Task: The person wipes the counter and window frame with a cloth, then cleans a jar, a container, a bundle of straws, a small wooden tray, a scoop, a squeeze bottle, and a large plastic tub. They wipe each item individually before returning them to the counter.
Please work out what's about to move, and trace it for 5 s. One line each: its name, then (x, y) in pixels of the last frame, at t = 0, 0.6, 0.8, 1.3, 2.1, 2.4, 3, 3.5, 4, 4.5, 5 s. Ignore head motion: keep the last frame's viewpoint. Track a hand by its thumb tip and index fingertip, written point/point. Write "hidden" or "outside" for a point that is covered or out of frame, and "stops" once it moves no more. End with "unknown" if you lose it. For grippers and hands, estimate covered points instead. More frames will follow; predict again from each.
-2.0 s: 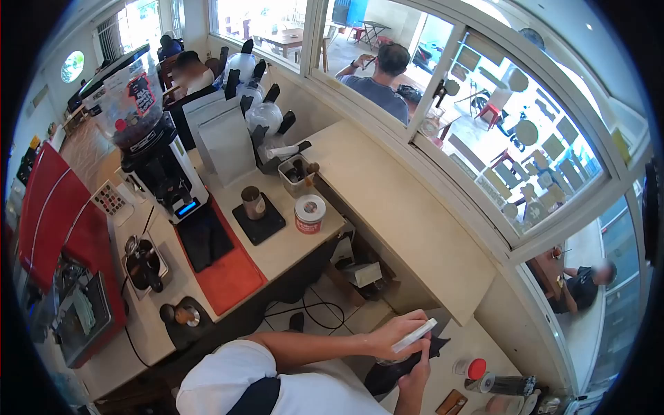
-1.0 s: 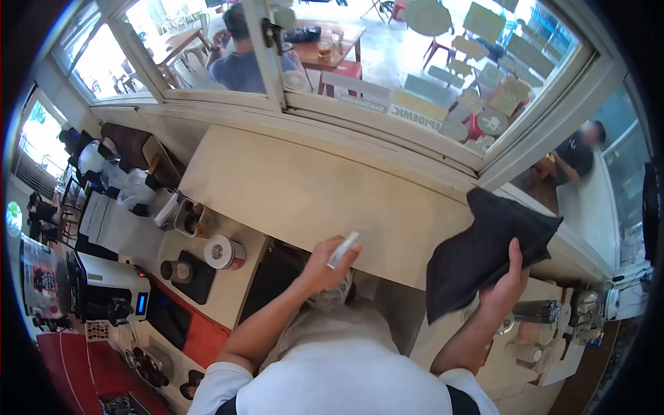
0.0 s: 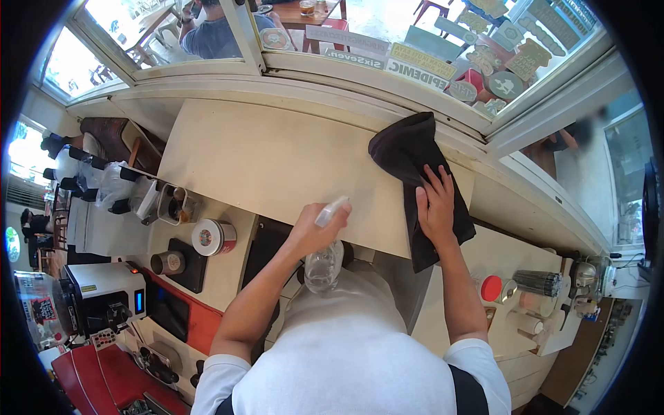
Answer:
black cloth: (421, 187) (321, 150) (320, 188) (371, 171) (476, 248) (484, 250) (448, 220) (439, 180) (331, 205) (294, 158) (371, 182)
clear spray bottle: (324, 255) (305, 270) (297, 274) (304, 280) (419, 214) (404, 227) (351, 268) (305, 282) (272, 294) (243, 283) (248, 232)
left hand: (346, 208)/(339, 227) (326, 246)/(314, 253) (312, 250)/(305, 257) (325, 257)/(316, 261) (467, 165)/(452, 172) (458, 187)/(443, 196) (393, 247)/(372, 245) (329, 264)/(318, 266) (291, 284)/(283, 282) (251, 270)/(250, 276) (244, 176)/(249, 199)
right hand: (419, 190)/(421, 176) (297, 157)/(301, 140) (308, 200)/(307, 176) (352, 159)/(360, 144) (493, 248)/(481, 246) (503, 253)/(490, 251) (441, 201)/(450, 202) (423, 166)/(430, 156) (315, 225)/(323, 194) (268, 147)/(281, 126) (364, 188)/(372, 166)

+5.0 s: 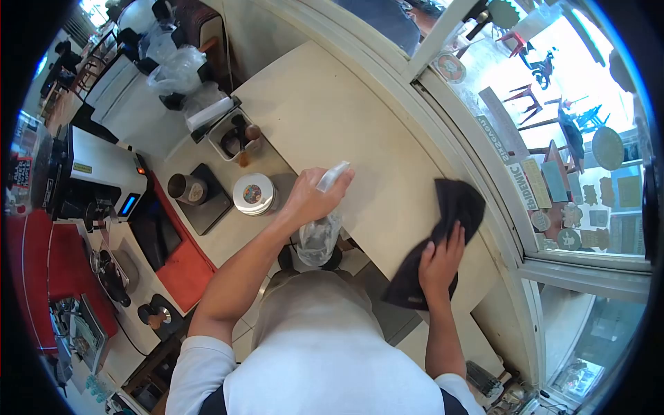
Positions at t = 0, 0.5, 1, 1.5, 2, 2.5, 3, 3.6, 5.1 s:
black cloth: (438, 244) (406, 215) (353, 167) (285, 91) (287, 103) (298, 114) (319, 133) (461, 260) (459, 164)
clear spray bottle: (319, 226) (302, 240) (263, 270) (263, 274) (271, 273) (269, 273) (279, 275) (321, 301) (317, 281)
left hand: (353, 173)/(336, 193) (332, 208)/(317, 212) (279, 253)/(273, 257) (276, 266)/(274, 266) (284, 266)/(281, 266) (280, 264)/(277, 265) (291, 268)/(289, 269) (343, 295)/(333, 288) (336, 285)/(326, 281)
right hand: (431, 245)/(446, 231) (384, 213)/(402, 202) (341, 173)/(349, 150) (257, 88)/(255, 74) (258, 107)/(250, 99) (279, 121)/(272, 111) (299, 141)/(297, 119) (457, 250)/(470, 238) (458, 158)/(461, 143)

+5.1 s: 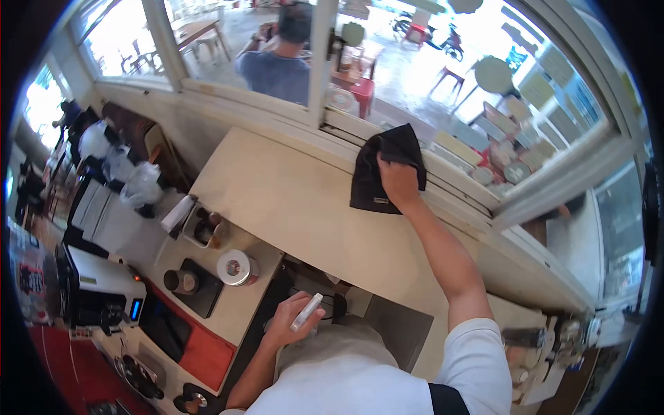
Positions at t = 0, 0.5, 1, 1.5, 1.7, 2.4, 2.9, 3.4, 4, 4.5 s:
black cloth: (386, 171) (268, 126) (338, 160) (408, 209) (345, 171) (319, 152) (322, 131) (294, 95) (405, 242) (506, 233)
clear spray bottle: (306, 314) (280, 320) (276, 339) (294, 358) (296, 364) (299, 358) (298, 356) (295, 355) (324, 345) (386, 339)
left hand: (323, 311)/(315, 312) (293, 313)/(291, 313) (289, 335)/(287, 333) (312, 351)/(307, 348) (316, 355)/(310, 352) (312, 343)/(307, 340) (310, 338)/(305, 337) (307, 339)/(302, 336) (340, 329)/(331, 328) (403, 331)/(395, 327)
right hand: (383, 167)/(379, 154) (258, 127)/(256, 122) (344, 155)/(343, 147) (415, 198)/(421, 183) (340, 156)/(350, 135) (312, 136)/(321, 123) (321, 100)/(341, 77) (307, 67)/(321, 51) (432, 236)/(437, 222) (499, 227)/(512, 224)

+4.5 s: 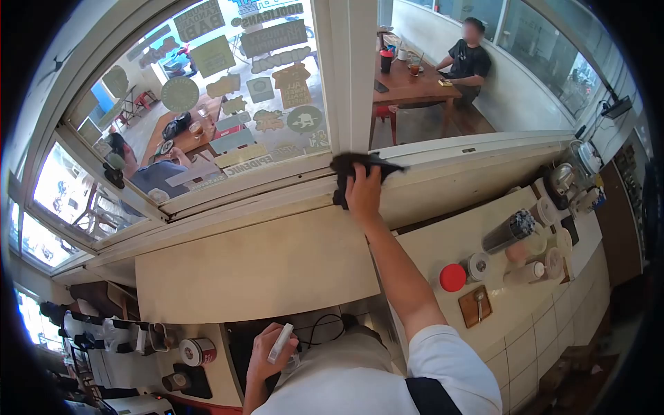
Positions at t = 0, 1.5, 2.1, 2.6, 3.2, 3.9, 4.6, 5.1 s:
black cloth: (361, 173) outside (361, 72) (387, 223) (260, 255) (180, 276) (210, 309) (336, 406)
clear spray bottle: (285, 355) (292, 344) (284, 348) (286, 346) (278, 368) outside outside outside
left hand: (297, 341)/(293, 339) (303, 327)/(300, 327) (295, 333)/(291, 332) (299, 332)/(292, 331) (291, 353)/(287, 352) (247, 410)/(247, 407) outside outside
right hand: (349, 175)/(359, 160) outside (350, 63)/(354, 35) (393, 210)/(394, 197) (269, 278)/(255, 266) (183, 288)/(174, 280) (216, 314)/(204, 311) (351, 401)/(343, 393)

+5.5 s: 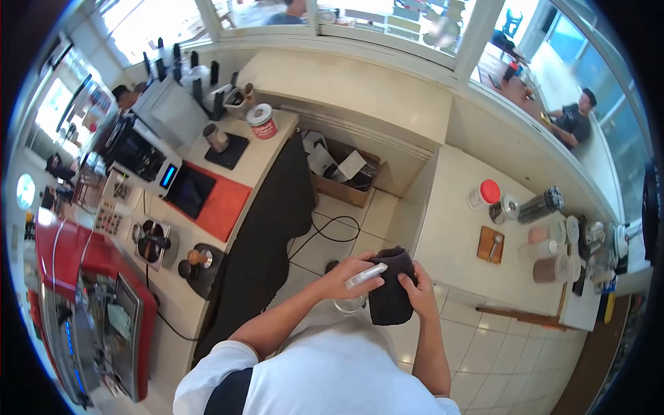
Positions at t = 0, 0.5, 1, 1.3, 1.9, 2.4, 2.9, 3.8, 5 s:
black cloth: (391, 287) (325, 258) (247, 210) (253, 209) (245, 189) (245, 183) (240, 188) (245, 192) (318, 153)
clear spray bottle: (354, 293) (289, 278) (255, 238) (250, 232) (243, 216) (241, 213) (234, 219) (242, 219) (266, 186)
black coffee scale: (227, 150) (227, 150) (227, 150) (225, 152) (236, 157) (235, 156) (211, 145) stops
metal dosing cup: (216, 137) (216, 137) (216, 137) (214, 138) (228, 144) (226, 142) (203, 132) stops
red and white canister: (261, 121) (261, 121) (261, 121) (261, 121) (261, 121) (261, 121) (261, 121) (219, 177) (215, 198)
left hand: (379, 286)/(373, 282) (305, 272)/(302, 269) (260, 231)/(260, 235) (255, 225)/(254, 229) (249, 207)/(248, 211) (247, 203)/(246, 207) (242, 211)/(241, 213) (249, 212)/(248, 212) (245, 160)/(255, 172)
right hand: (400, 274)/(400, 269) (323, 257)/(325, 250) (247, 177)/(250, 160) (224, 165)/(227, 130) (234, 172)/(235, 131) (234, 171)/(236, 130) (210, 157)/(213, 124) (215, 186)/(204, 158) (328, 144)/(328, 147)

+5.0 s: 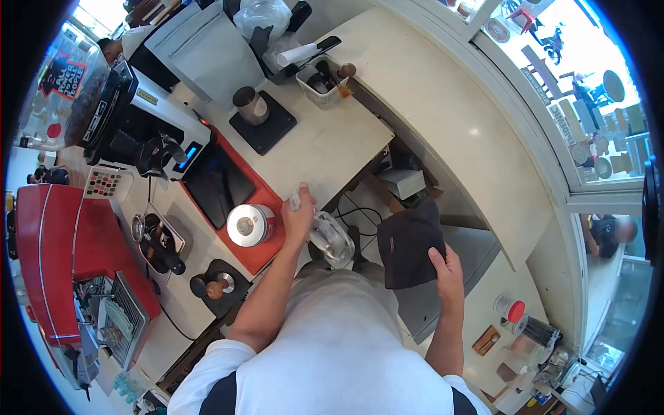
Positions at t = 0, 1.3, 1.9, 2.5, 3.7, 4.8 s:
black cloth: (411, 246) (332, 149) (373, 122) (385, 149) (326, 276) (403, 337)
clear spray bottle: (325, 232) (296, 264) (298, 268) (295, 274) (305, 288) (387, 343)
red and white canister: (251, 225) (251, 225) (251, 225) (251, 225) (254, 195) (366, 211)
left hand: (307, 184)/(313, 200) (308, 256)/(303, 255) (312, 263)/(305, 260) (309, 270)/(302, 264) (316, 291)/(310, 282) (397, 350)/(394, 340)
right hand: (431, 250)/(425, 240) (301, 159)/(306, 136) (348, 114)/(356, 102) (367, 138)/(375, 130) (264, 209)/(270, 150) (400, 335)/(406, 321)

